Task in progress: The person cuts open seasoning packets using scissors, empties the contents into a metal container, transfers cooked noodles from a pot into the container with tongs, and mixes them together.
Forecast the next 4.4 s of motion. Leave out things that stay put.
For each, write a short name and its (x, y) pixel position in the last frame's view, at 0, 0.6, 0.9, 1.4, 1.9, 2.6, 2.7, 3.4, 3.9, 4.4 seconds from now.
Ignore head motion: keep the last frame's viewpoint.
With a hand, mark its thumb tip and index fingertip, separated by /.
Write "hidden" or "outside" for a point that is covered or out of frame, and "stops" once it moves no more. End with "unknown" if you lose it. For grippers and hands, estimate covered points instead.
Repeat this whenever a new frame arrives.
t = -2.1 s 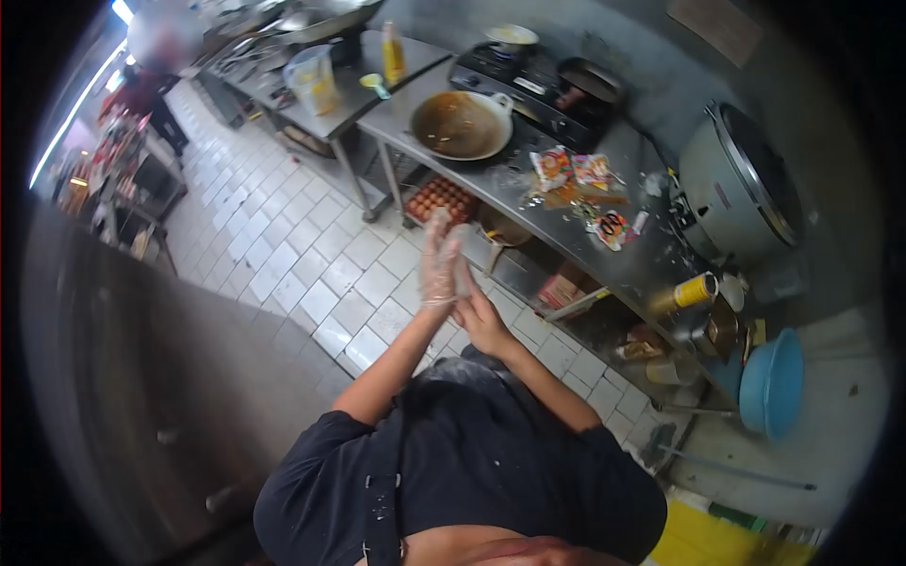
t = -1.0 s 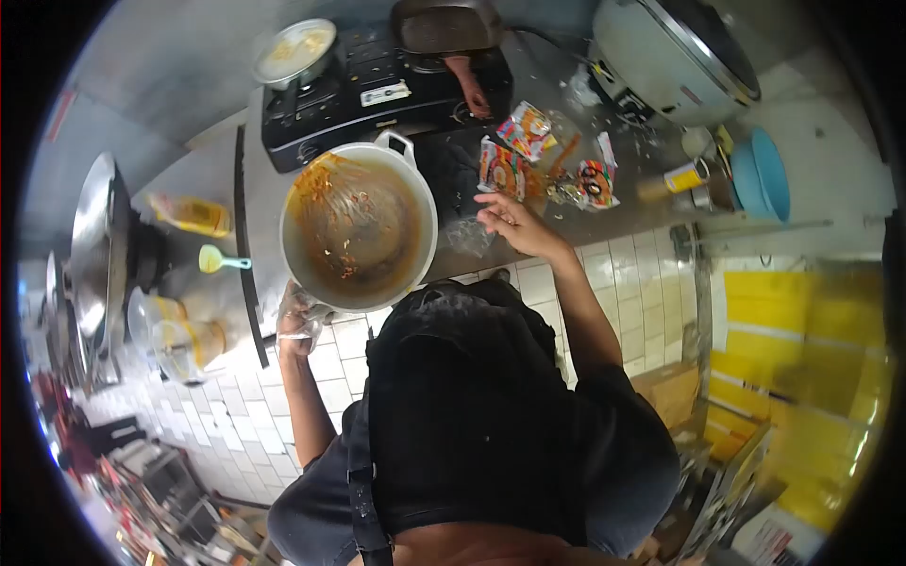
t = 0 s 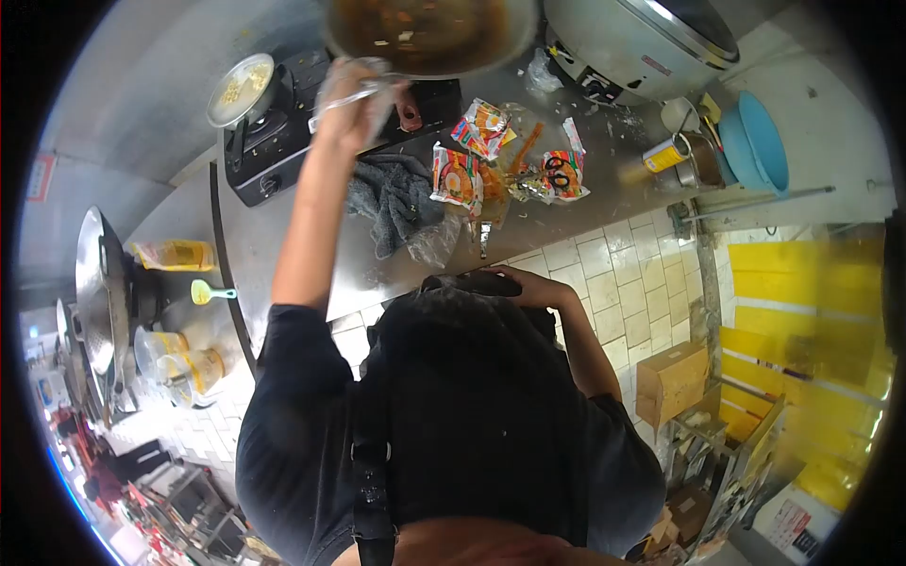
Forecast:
sauce-stained wok: (429, 25) (529, 118) (529, 117) (519, 121) stops
orange and white noodle packet: (456, 177) (456, 177) (456, 177) (457, 182) (430, 242) (414, 259) (405, 268) (416, 231) (390, 216) (387, 221)
torn red noodle wrapper: (562, 175) (552, 190) (546, 198) (534, 214) (510, 208) (510, 208) (510, 208) (510, 208) (472, 217) (492, 235)
black-handled scissors: (553, 173) (553, 173) (553, 173) (526, 211) (511, 211) stops
silver foil seasoning sachets: (525, 184) (525, 184) (525, 184) (525, 184) (525, 184) (525, 184) (525, 184) (486, 208) (458, 216) (433, 192)
left hand: (372, 70)/(379, 58) (484, 139)/(490, 134) (484, 128)/(492, 122) (448, 181)/(443, 170) (409, 251)/(408, 243) (393, 238)/(389, 238) (387, 237)/(384, 237) (401, 217)/(387, 225) (382, 215)/(372, 218) (368, 226)/(356, 225)
right hand: (498, 307)/(485, 270) (560, 191)/(562, 175) (547, 193)/(545, 174) (528, 214)/(531, 199) (428, 250)/(421, 231) (405, 266)/(399, 241) (409, 266)/(403, 242) (502, 200)/(496, 187) (480, 206)/(484, 197) (458, 178)/(454, 170)

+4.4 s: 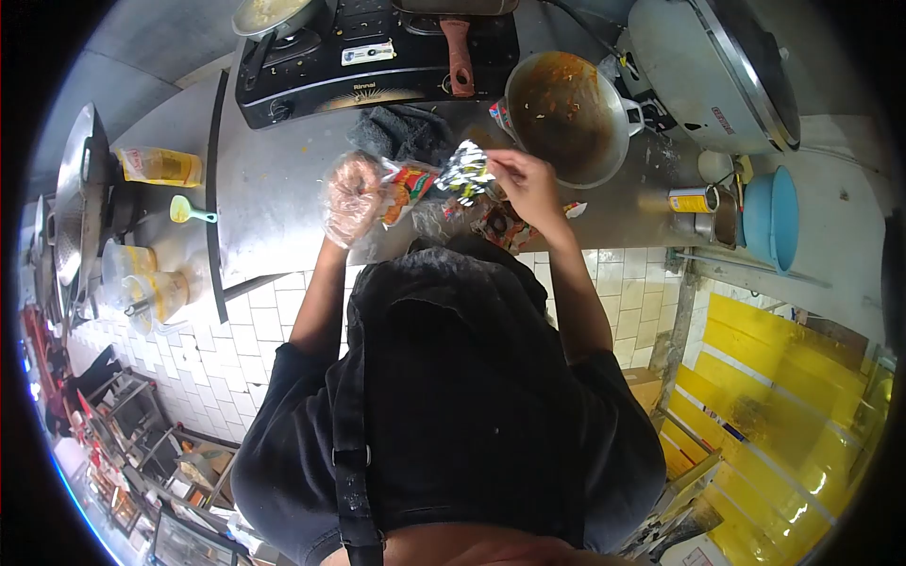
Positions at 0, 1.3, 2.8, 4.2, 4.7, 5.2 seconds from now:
orange and white noodle packet: (405, 188) (325, 216) (326, 250) (310, 264) (334, 237) (277, 217)
silver foil seasoning sachets: (466, 173) (441, 202) (350, 192) stops
left hand: (384, 189)/(371, 185) (300, 216)/(294, 220) (289, 254)/(278, 250) (247, 224)/(256, 227) (285, 244)/(278, 238) (244, 246)/(245, 232)
right hand: (497, 166)/(494, 155) (450, 212)/(462, 198) (304, 271)/(293, 240) (302, 290)/(306, 275) (353, 252)/(355, 246) (358, 204)/(368, 207)

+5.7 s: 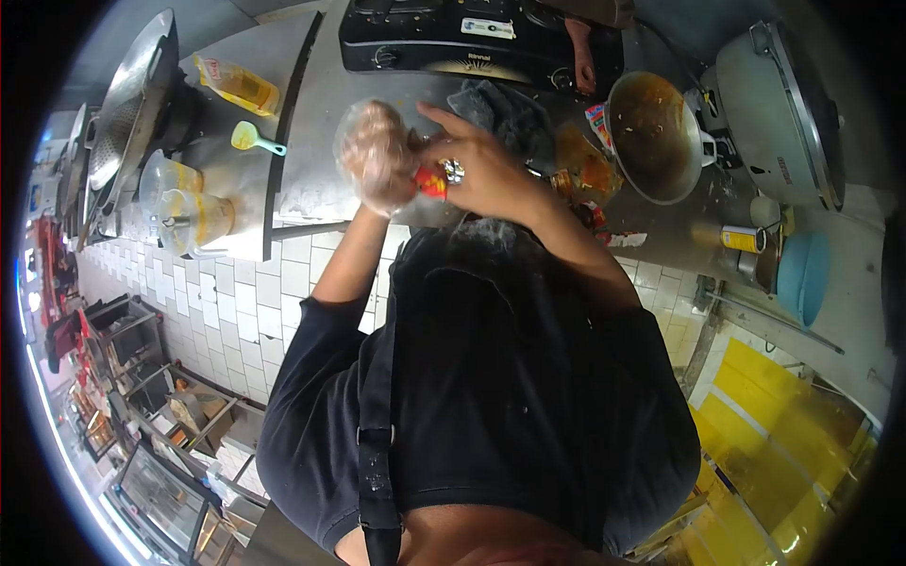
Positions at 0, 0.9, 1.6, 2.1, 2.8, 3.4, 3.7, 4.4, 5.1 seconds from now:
orange and white noodle packet: (432, 180) (569, 161) (569, 161) (569, 161) (569, 161) hidden hidden hidden hidden
square steel container: (759, 263) (759, 263) (760, 280) (709, 260) (372, 177) (368, 170) stops
left hand: (412, 132)/(416, 118) (452, 160)/(458, 134) (425, 186)/(425, 197) (369, 148)/(382, 156) (273, 262)/(275, 262) (363, 422)/(377, 411) (245, 394)/(261, 385) (255, 404)/(262, 406) (154, 398)/(159, 394)
right hand: (437, 168)/(420, 146) (739, 281)/(731, 280) (750, 289)/(744, 281) (682, 296)/(677, 293) (408, 187)/(417, 183) (268, 168)/(287, 122) (156, 328)/(136, 331) (112, 349)/(108, 349) (93, 339)/(91, 335)

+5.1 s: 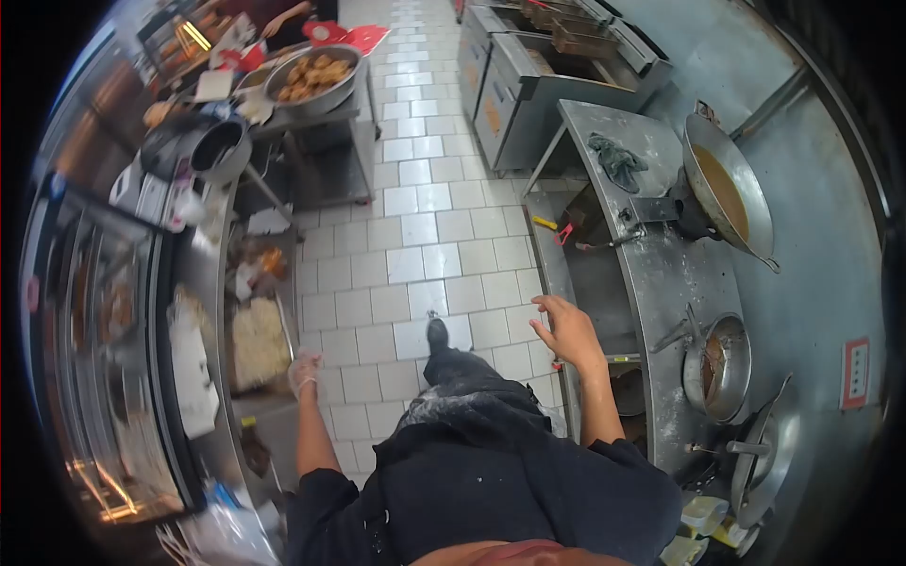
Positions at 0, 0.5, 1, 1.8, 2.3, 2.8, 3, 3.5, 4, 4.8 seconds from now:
metal tongs: (671, 335) (671, 335) (671, 335) (671, 335) (667, 350) (468, 478) (470, 545) outside outside outside
left hand: (304, 352)/(318, 360) (304, 306)/(313, 318) (288, 178)/(296, 189) (338, 140)/(340, 154) (473, 177)/(469, 189) (478, 266)/(465, 273) (518, 317)/(503, 316) (605, 462)/(598, 464) outside outside
right hand: (534, 324)/(536, 304) (459, 152)/(461, 141) (411, 96)/(416, 90) (614, 234)/(621, 265) (653, 340)/(654, 351) (453, 479)/(450, 482) (458, 533)/(451, 535) outside outside outside

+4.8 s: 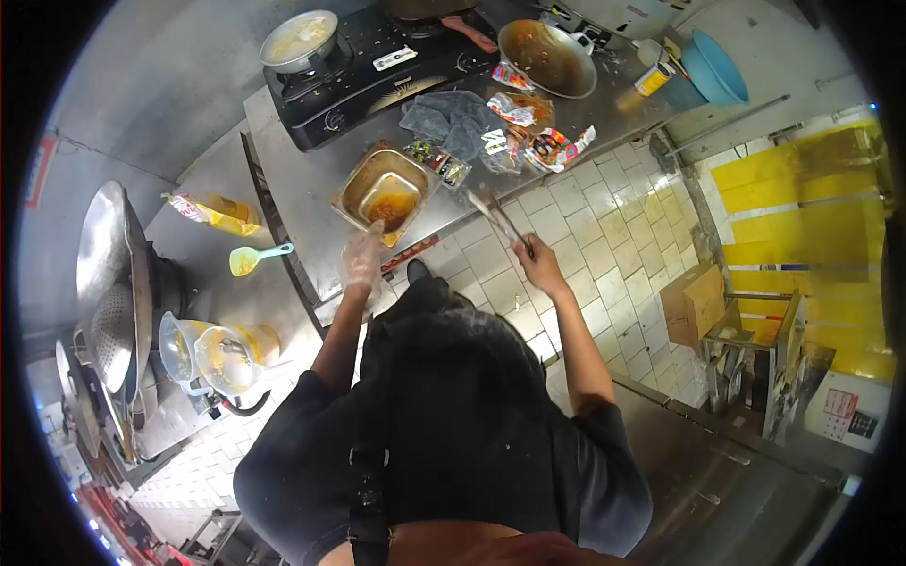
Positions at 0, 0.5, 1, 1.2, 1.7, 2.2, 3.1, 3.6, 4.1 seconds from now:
clear oil and sauce sachets: (453, 171) (453, 171) (434, 176) (433, 180) (429, 181) (382, 139) (388, 143) stops
square steel container: (384, 194) (362, 191) (368, 156) (366, 163) (350, 161) stops
metal tongs: (500, 222) (450, 113) (453, 120) stops
left hand: (366, 232)/(368, 229) (357, 222)/(365, 240) (363, 194)/(358, 195) (371, 198)/(373, 201) (389, 181)/(384, 195) (385, 151)/(381, 140) (371, 139)/(382, 149) (399, 133)/(395, 138) (389, 132)/(390, 126)
right hand: (513, 245)/(521, 250) (457, 145)/(466, 126) (442, 175)/(442, 160) (440, 181)/(443, 172) (419, 172)/(427, 161) (412, 143)/(398, 121) (396, 134)/(395, 131) (394, 131)/(389, 137) (430, 114)/(435, 118)

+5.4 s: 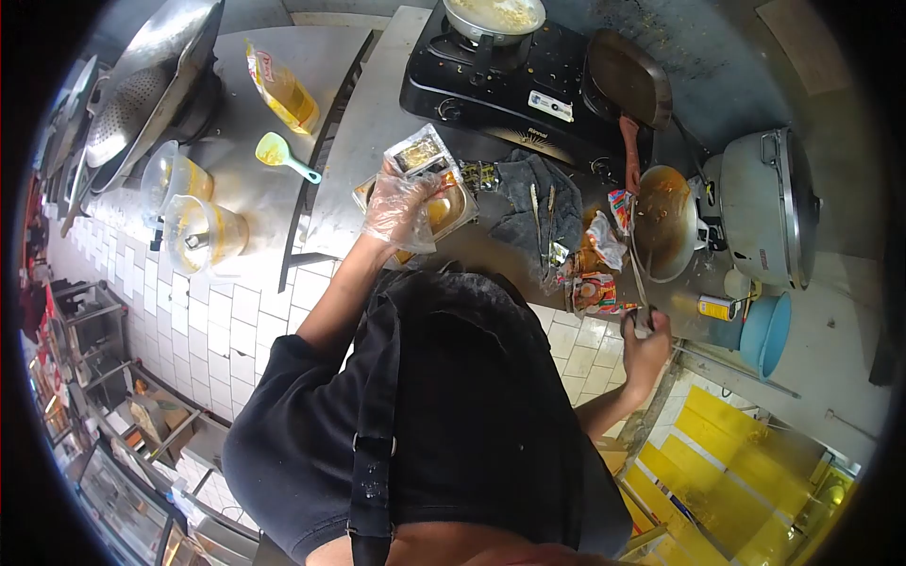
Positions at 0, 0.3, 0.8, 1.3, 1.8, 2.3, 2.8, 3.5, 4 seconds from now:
black-handled scissors: (641, 300) (503, 253) (441, 251) (440, 248) (433, 243) (432, 245) (429, 242) (429, 236) (436, 235)
clear oil and sauce sachets: (423, 163) (419, 177) (387, 195) (386, 194) (390, 192) (396, 198) (396, 196) (403, 201) (410, 203)
left hand: (432, 181)/(421, 152) (423, 186)/(408, 159) (400, 212)/(379, 182) (398, 208)/(381, 182) (398, 205)/(386, 180) (406, 215)/(392, 183) (404, 216)/(392, 183) (410, 222)/(403, 188) (418, 224)/(419, 197)
right hand: (628, 316)/(645, 315) (496, 272)/(496, 270) (442, 269)/(443, 272) (437, 264)/(449, 272) (429, 257)/(439, 263) (426, 252)/(429, 259) (425, 244)/(421, 254) (422, 240)/(423, 255) (428, 233)/(426, 251)

